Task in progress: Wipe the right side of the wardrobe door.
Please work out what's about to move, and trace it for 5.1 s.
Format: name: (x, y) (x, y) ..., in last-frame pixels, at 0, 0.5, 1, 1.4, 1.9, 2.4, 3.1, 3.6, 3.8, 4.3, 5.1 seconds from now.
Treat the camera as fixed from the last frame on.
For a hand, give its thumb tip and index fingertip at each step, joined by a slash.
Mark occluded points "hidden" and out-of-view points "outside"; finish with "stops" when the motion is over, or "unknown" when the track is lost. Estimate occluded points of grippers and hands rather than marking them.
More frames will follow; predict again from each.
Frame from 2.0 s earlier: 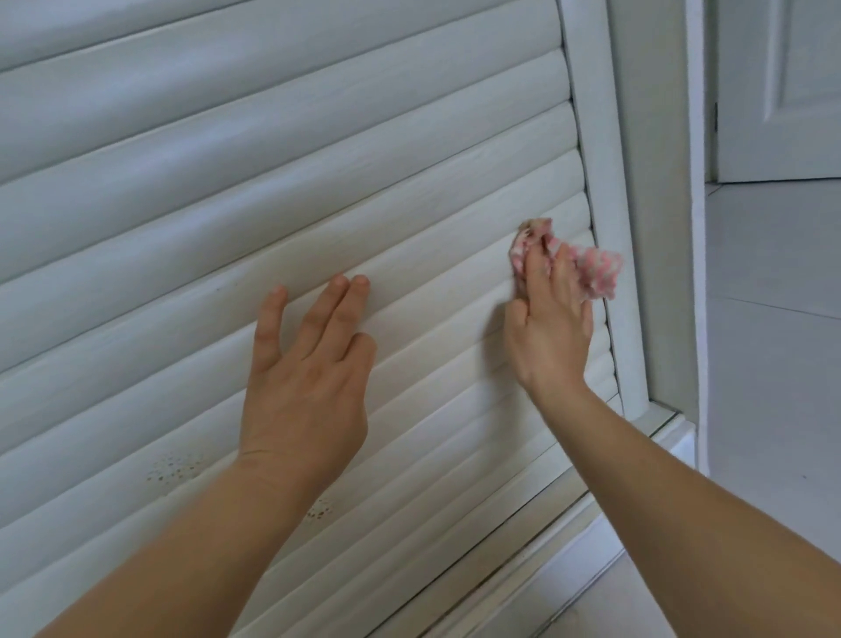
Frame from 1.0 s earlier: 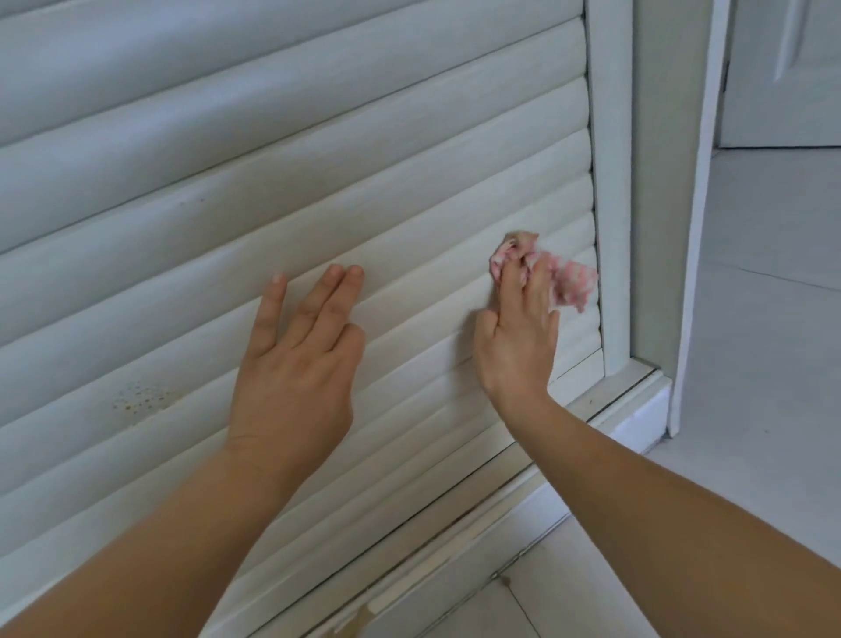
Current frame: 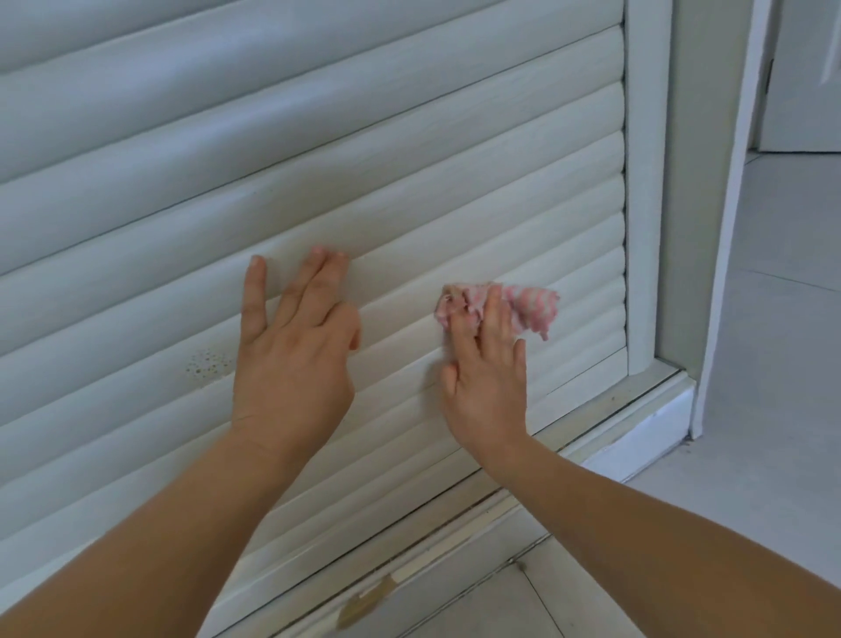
pink patterned rag: (497, 306) (391, 337) (333, 326) (356, 238) (254, 167) (89, 208) (270, 321) (102, 404) (211, 349) (166, 422) (163, 431)
left hand: (321, 342)/(343, 350) (165, 468)/(207, 446) (151, 520)/(180, 491) (162, 516)/(182, 490) (142, 511)/(154, 484) (107, 522)/(106, 496) (50, 557)/(93, 532) (80, 552)/(119, 524) (103, 540)/(130, 518) (86, 533)/(117, 518) (29, 558)/(67, 540)
right hand: (455, 355)/(454, 292) (401, 382)/(370, 363) (331, 349)/(321, 321) (360, 259)/(352, 243) (271, 197)/(255, 149) (107, 215)/(82, 174) (288, 319)/(272, 292) (121, 416)/(108, 386) (218, 356)/(219, 337) (175, 431)/(174, 411) (169, 427)/(169, 405)

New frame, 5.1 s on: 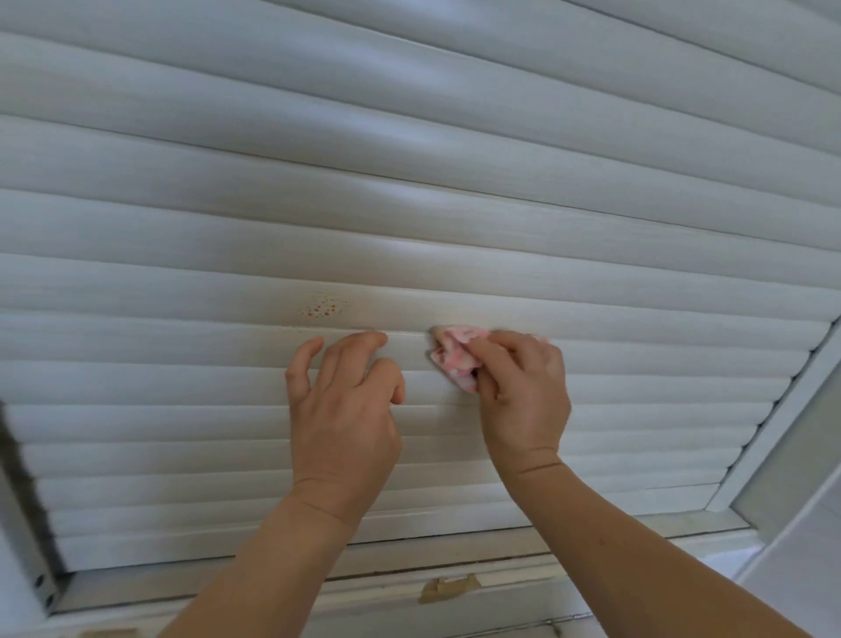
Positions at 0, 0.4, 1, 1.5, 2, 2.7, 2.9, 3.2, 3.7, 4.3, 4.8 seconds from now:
pink patterned rag: (459, 354) (322, 349) (368, 343) (315, 303) (215, 286) (339, 387) (260, 407) (351, 420) (281, 422) (399, 449) (282, 453)
left hand: (365, 396)/(388, 397) (257, 384)/(281, 373) (224, 389)/(246, 364) (213, 393)/(238, 370) (175, 415)/(199, 391) (179, 421)/(203, 399) (201, 411)/(220, 403) (193, 427)/(220, 408) (174, 421)/(205, 404) (158, 435)/(193, 411) (118, 440)/(151, 406)
right hand: (478, 354)/(467, 337) (361, 332)/(347, 326) (389, 339)/(380, 322) (330, 311)/(331, 285) (214, 315)/(208, 267) (375, 383)/(345, 372) (288, 409)/(257, 395) (399, 425)/(356, 406) (319, 423)/(284, 408) (454, 467)/(408, 435) (336, 459)/(296, 432)

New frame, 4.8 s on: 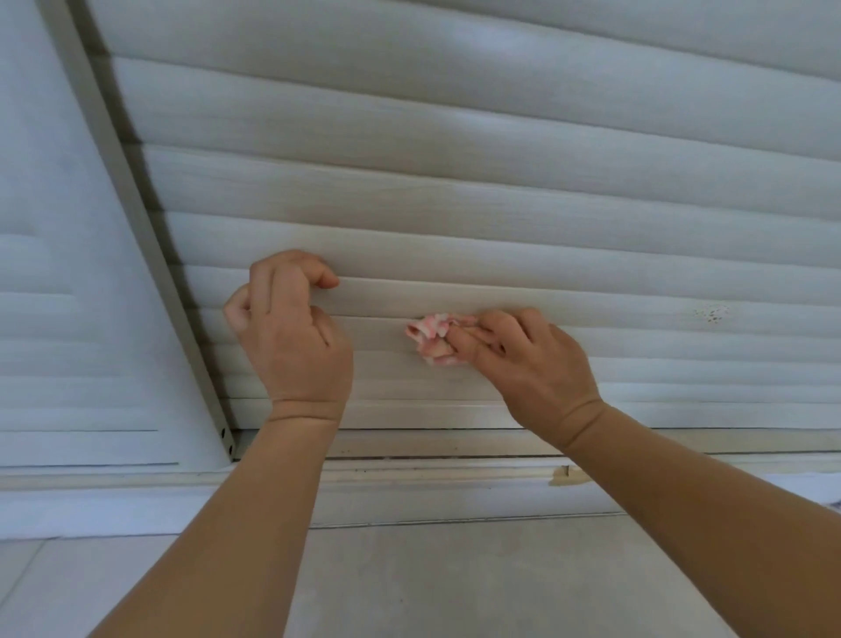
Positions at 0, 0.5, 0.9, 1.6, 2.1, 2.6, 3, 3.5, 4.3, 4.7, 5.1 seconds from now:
pink patterned rag: (440, 337) (544, 340) (401, 341) (610, 349) (672, 310) (774, 309) (678, 310) (750, 315) outside (757, 324) (813, 241)
left hand: (302, 308)/(328, 275) (316, 309)/(343, 274) (355, 316)/(382, 283) (491, 318)/(522, 297) (558, 346)/(586, 299) (578, 350)/(608, 301) (609, 336)/(632, 297) (613, 342)/(631, 299) (622, 347)/(647, 306) (636, 359)/(659, 315) (785, 283)/(786, 230)
right hand: (499, 346)/(454, 316) (571, 344)/(550, 320) (436, 355)/(416, 332) (631, 347)/(623, 331) (687, 326)/(700, 297) (783, 333)/(787, 304) (620, 355)/(638, 302) (691, 328)/(733, 295) outside (729, 352)/(750, 319) (755, 285)/(765, 237)

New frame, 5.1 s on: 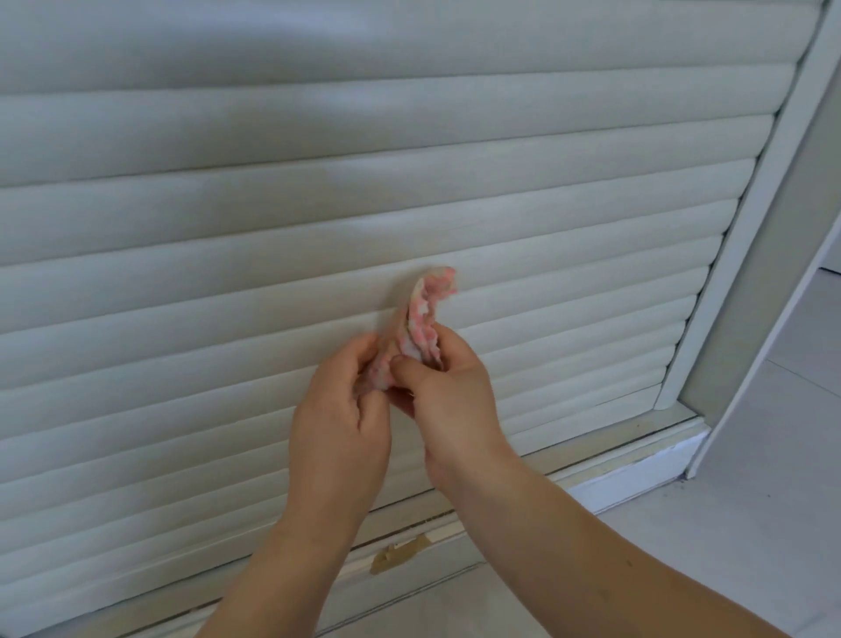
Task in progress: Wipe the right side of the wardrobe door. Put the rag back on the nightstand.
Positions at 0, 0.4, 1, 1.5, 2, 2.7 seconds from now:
pink patterned rag: (414, 329) (380, 209) hidden hidden hidden hidden
left hand: (376, 382)/(386, 327) (397, 227)/(374, 188) unknown
right hand: (394, 372)/(386, 331) (381, 168)/(351, 212) unknown

